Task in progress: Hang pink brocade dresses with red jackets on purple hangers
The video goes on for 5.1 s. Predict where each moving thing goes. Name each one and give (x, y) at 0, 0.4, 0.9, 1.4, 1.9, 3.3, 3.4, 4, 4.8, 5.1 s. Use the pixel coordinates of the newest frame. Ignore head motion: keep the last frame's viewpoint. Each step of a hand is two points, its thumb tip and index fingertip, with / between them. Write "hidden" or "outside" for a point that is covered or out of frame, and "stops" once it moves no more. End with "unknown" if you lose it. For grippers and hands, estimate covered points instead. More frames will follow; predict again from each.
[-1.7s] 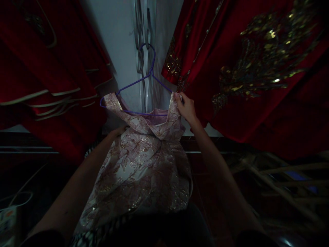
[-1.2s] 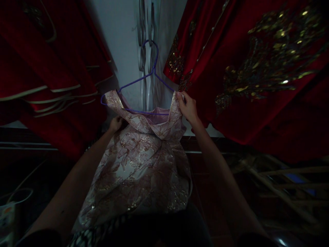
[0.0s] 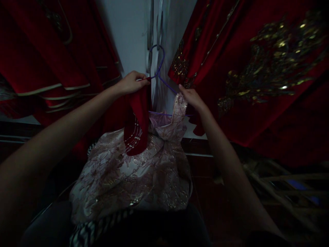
red jacket with jeweled clasps: (133, 113) (126, 114) (127, 114) (126, 114) (144, 101) (159, 101) stops
left hand: (148, 83)/(145, 87) (138, 91)/(135, 94) (141, 89)/(136, 92) (139, 86)/(129, 91) (140, 97)/(139, 95) (145, 100)/(144, 97) (145, 99)/(144, 97) (147, 100)/(144, 97) stops
right hand: (177, 87)/(178, 99) (157, 102)/(156, 102) (151, 100)/(151, 103) (150, 107)/(152, 109) (178, 92)/(179, 92) (211, 99)/(207, 98) (212, 98)/(205, 97) (230, 110)/(231, 96) (200, 137)/(197, 129) (176, 119)/(177, 125)

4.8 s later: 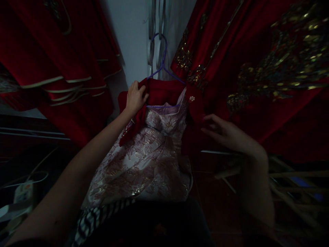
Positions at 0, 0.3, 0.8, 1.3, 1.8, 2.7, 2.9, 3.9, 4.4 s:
red jacket with jeweled clasps: (161, 95) (162, 96) (161, 102) (158, 101) (157, 100) (156, 106) stops
left hand: (149, 93)/(147, 89) (149, 94)/(147, 91) (144, 93)/(142, 91) (146, 93)/(144, 90) (146, 101)/(144, 94) (154, 113)/(150, 112) (154, 114)/(154, 111) (158, 111)/(156, 111) (158, 113)/(156, 112)
right hand: (202, 132)/(200, 123) (178, 113)/(179, 120) (152, 138)/(153, 140) (165, 101)/(171, 91) (173, 101)/(175, 98) (158, 113)/(160, 108) (159, 111)/(161, 107) (162, 109)/(161, 106) (160, 112)/(161, 106)

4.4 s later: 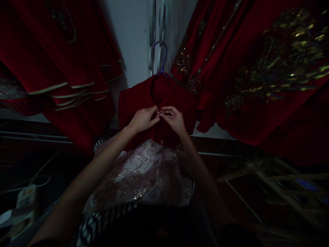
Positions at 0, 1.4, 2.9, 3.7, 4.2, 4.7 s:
left hand: (159, 117)/(158, 115) (159, 115)/(157, 115) (159, 120)/(163, 118) (141, 123)/(136, 118) (138, 123)/(137, 118) (138, 122)/(137, 118)
right hand: (161, 115)/(162, 110) (160, 114)/(163, 110) (164, 127)/(170, 122) (151, 138)/(155, 127) (139, 123)/(144, 117) (141, 121)/(145, 116)

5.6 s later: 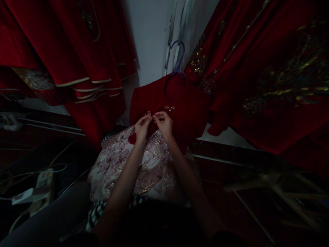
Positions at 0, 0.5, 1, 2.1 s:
left hand: (151, 119)/(149, 116) (150, 117)/(149, 115) (148, 118)/(149, 117) (146, 128)/(147, 124)
right hand: (154, 116)/(155, 115) (153, 114)/(154, 114) (157, 115)/(156, 114) (167, 137)/(168, 134)

